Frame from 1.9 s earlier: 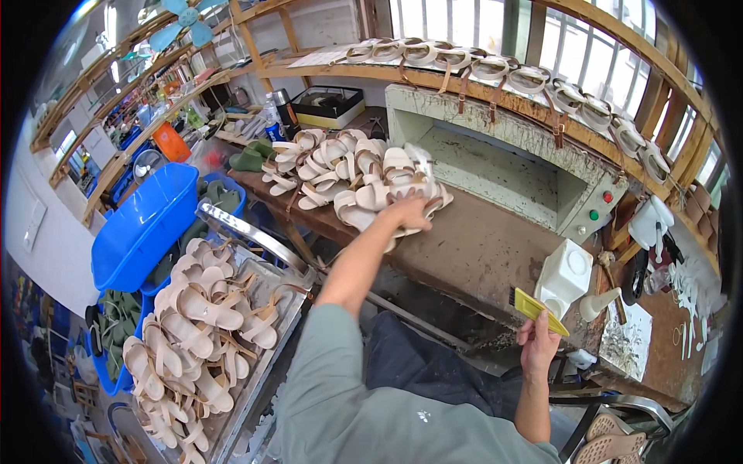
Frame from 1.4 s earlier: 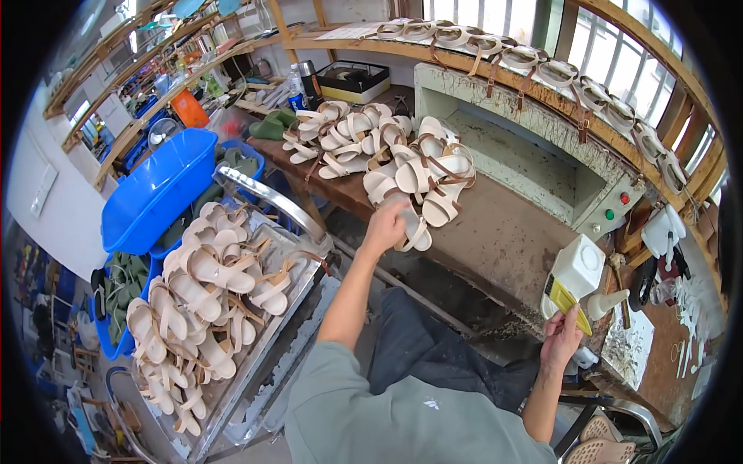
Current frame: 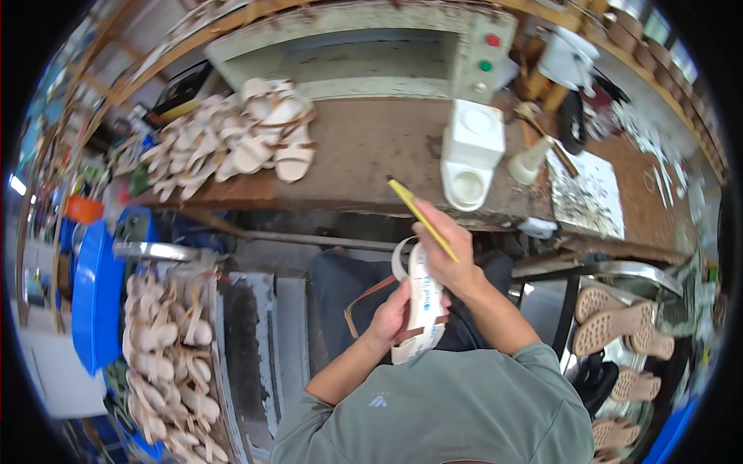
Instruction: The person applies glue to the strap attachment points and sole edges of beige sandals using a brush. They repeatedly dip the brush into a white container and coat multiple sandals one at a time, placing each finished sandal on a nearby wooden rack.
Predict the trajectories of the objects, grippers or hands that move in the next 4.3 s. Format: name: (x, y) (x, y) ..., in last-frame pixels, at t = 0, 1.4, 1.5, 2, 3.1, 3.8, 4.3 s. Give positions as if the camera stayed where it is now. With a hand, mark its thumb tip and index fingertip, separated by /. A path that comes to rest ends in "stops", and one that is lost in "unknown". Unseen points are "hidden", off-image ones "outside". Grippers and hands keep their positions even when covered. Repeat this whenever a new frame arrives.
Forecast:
yellow glue brush: (421, 218) (492, 197) (496, 197) (488, 204) (487, 277) (492, 315) (490, 330)
beige sandal with brown strap: (423, 299) (409, 237) (413, 234) (436, 234) (433, 263) (429, 270) (426, 277)
left hand: (403, 279)/(440, 282) (392, 212)/(413, 208) (391, 208)/(417, 207) (410, 209)/(444, 210) (401, 229)/(447, 232) (398, 234)/(439, 222) (398, 244)/(437, 234)
right hand: (415, 228)/(418, 202) (487, 196)/(486, 194) (490, 195)/(488, 196) (486, 207)/(486, 198) (481, 285)/(488, 267) (486, 323)/(490, 307) (484, 337)/(487, 322)

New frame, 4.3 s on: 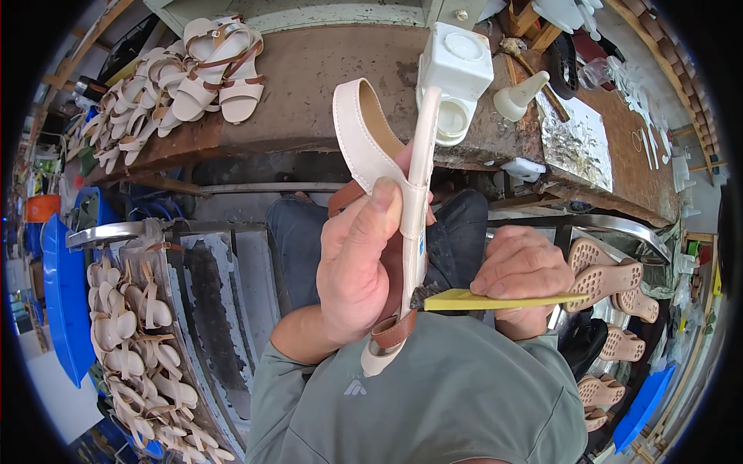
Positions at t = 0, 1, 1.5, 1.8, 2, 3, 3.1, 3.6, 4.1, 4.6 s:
yellow glue brush: (497, 300) (505, 279) (519, 213) (519, 212) (456, 211) (527, 249) (520, 269) (503, 295) (514, 124) (493, 122)
beige sandal with brown strap: (410, 232) (407, 231) (412, 250) (335, 185) (314, 157) (303, 268) (301, 264) (291, 244) (308, 138) (323, 124)
left hand: (368, 187)/(422, 171) (363, 195)/(410, 168) (360, 205)/(433, 211) (276, 164)/(328, 115) (246, 151)/(271, 90) (402, 281)/(405, 256) (402, 283)/(409, 257) (405, 274)/(410, 248) (326, 153)/(335, 139) (336, 134)/(344, 128)
right hand: (488, 309)/(492, 289) (499, 284)/(503, 270) (508, 221)/(517, 201) (518, 197)/(506, 199) (440, 195)/(424, 203) (498, 267)/(499, 236) (495, 287)/(500, 260) (487, 328)/(499, 294) (515, 122)/(506, 119) (489, 117)/(484, 118)

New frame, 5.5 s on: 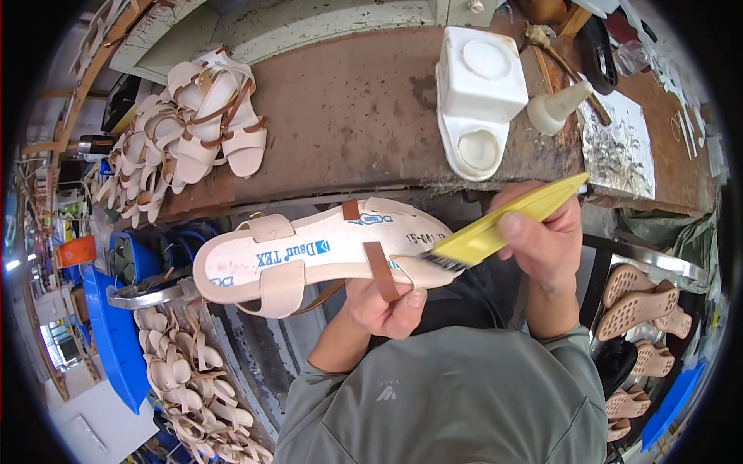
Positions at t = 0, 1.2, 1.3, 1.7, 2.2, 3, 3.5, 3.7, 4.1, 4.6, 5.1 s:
yellow glue brush: (506, 223) (530, 436) (560, 395) (505, 393) (519, 386) (482, 368) (482, 457) (483, 451) (477, 262) (486, 251) (506, 165)
beige sandal with brown strap: (327, 251) (347, 331) (361, 328) (361, 338) (362, 339) (354, 341) (284, 340) (290, 323) (358, 365) (346, 289) (393, 253)
left hand: (414, 291)/(412, 279) (387, 389)/(361, 300) (387, 397)/(391, 361) (409, 418)/(401, 404) (403, 422)/(398, 407) (368, 412)/(382, 393) (326, 395)/(338, 369) (308, 380)/(322, 324) (283, 383)/(306, 400) (355, 340)/(335, 327) (400, 279)/(403, 261)
right hand: (505, 223)/(494, 212) (528, 428)/(531, 421) (557, 408)/(556, 391) (491, 402)/(493, 388) (507, 397)/(512, 377) (480, 374)/(474, 355) (465, 449)/(468, 441) (468, 448)/(472, 431) (452, 229)/(435, 242) (476, 216)/(465, 246) (496, 167)/(494, 158)

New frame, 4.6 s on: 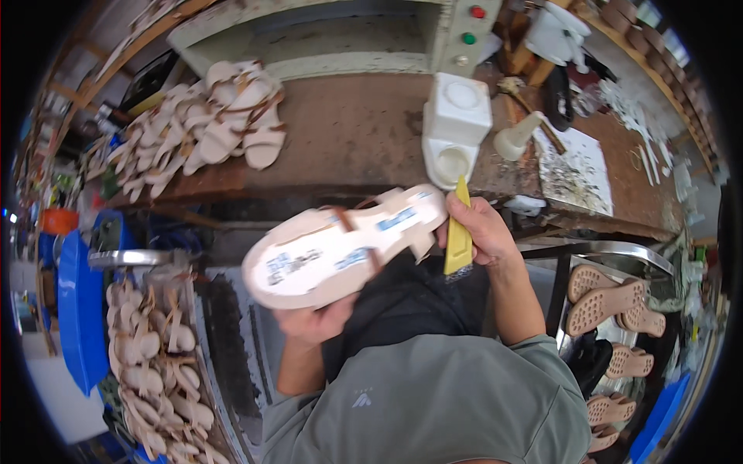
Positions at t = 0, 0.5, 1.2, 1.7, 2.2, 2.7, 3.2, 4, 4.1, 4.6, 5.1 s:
yellow glue brush: (459, 230) (475, 177) (458, 203) (482, 290) (493, 308) (513, 334) (471, 360) (459, 385) (455, 308) (497, 284) (543, 355)
beige sandal with brown strap: (346, 245) (383, 230) (392, 228) (391, 257) (397, 265) (403, 269) (378, 279) (335, 280) (334, 280) (350, 276) (365, 279)
left hand: (349, 288)/(336, 266) (387, 254)/(393, 234) (413, 263)/(421, 235) (407, 297)/(419, 260) (387, 303)/(377, 280) (380, 305)/(366, 276) (399, 319)/(399, 283) (370, 297)/(364, 276) (365, 298)/(358, 277) (358, 305)/(353, 284) (372, 317)/(367, 294)
right hand: (451, 200)/(442, 228) (467, 177)/(465, 172) (449, 207)/(445, 203) (482, 301)/(477, 293) (493, 326)/(491, 309) (511, 332)/(510, 324) (469, 358)/(466, 357) (451, 363)/(442, 353) (459, 338)/(449, 326) (492, 316)/(488, 274) (549, 370)/(549, 364)

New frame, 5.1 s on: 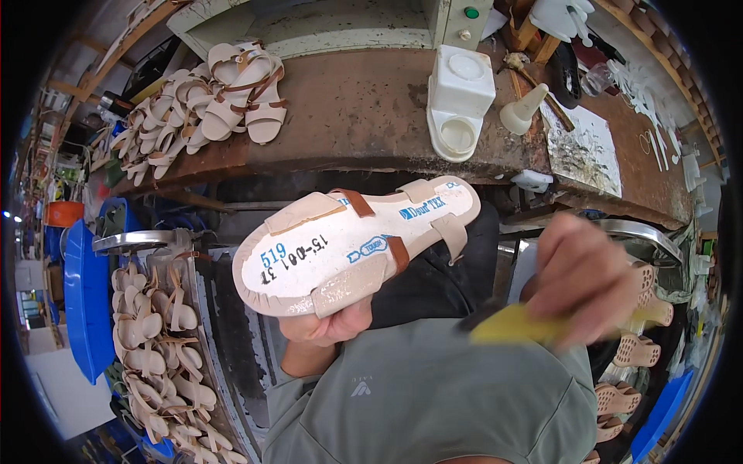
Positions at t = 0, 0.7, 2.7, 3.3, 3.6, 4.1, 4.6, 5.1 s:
yellow glue brush: (551, 322) (451, 209) (469, 177) (487, 239) (495, 269) (491, 307) (489, 332) (490, 274)
beige sandal with brown strap: (358, 242) (329, 148) (400, 167) (407, 189) (406, 198) (395, 208) (383, 213) (384, 222)
left hand: (366, 284)/(359, 257) (345, 226)/(302, 155) (408, 224)/(403, 238) (416, 269)/(409, 277) (413, 282)/(406, 287) (399, 298)/(389, 297) (391, 318)/(374, 311) (399, 324)/(386, 322)
right hand: (559, 339)/(558, 333) (433, 185)/(433, 206) (462, 186)/(466, 166) (478, 250)/(484, 231) (484, 278)/(488, 260) (483, 318)/(482, 298) (485, 336)/(484, 327) (475, 281)/(483, 265)

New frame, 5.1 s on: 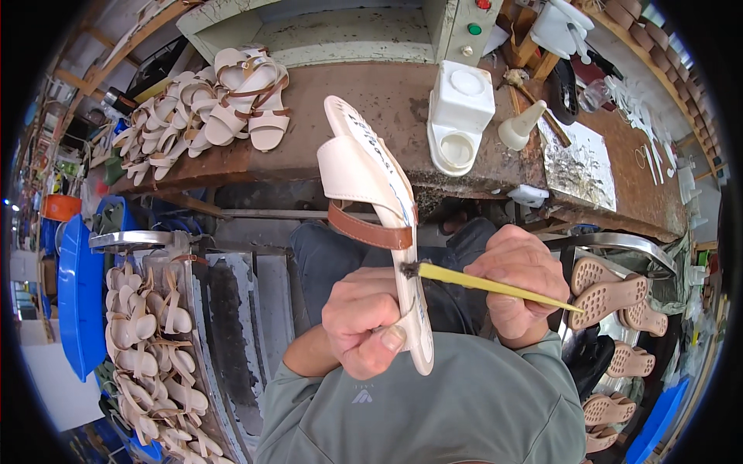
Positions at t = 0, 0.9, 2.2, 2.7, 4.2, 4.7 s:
yellow glue brush: (491, 285) (477, 165) outside (341, 25) (456, 67) (394, 148)
beige sandal with brown strap: (390, 232) (345, 268) (122, 26) (128, 28) hidden hidden
beige sandal with brown strap: hidden hidden hidden hidden (235, 84) (396, 275)
left hand: (402, 331)/(388, 329) (296, 360)/(328, 360) (113, 73)/(122, 67) (122, 41)/(124, 42) (216, 110)/(215, 116) (372, 266)/(405, 246)
right hand: (476, 292)/(485, 276) (460, 173)/(451, 152) (195, 5)/(196, 17) (324, 12)/(329, 27) (463, 71)/(446, 56) (390, 156)/(379, 131)

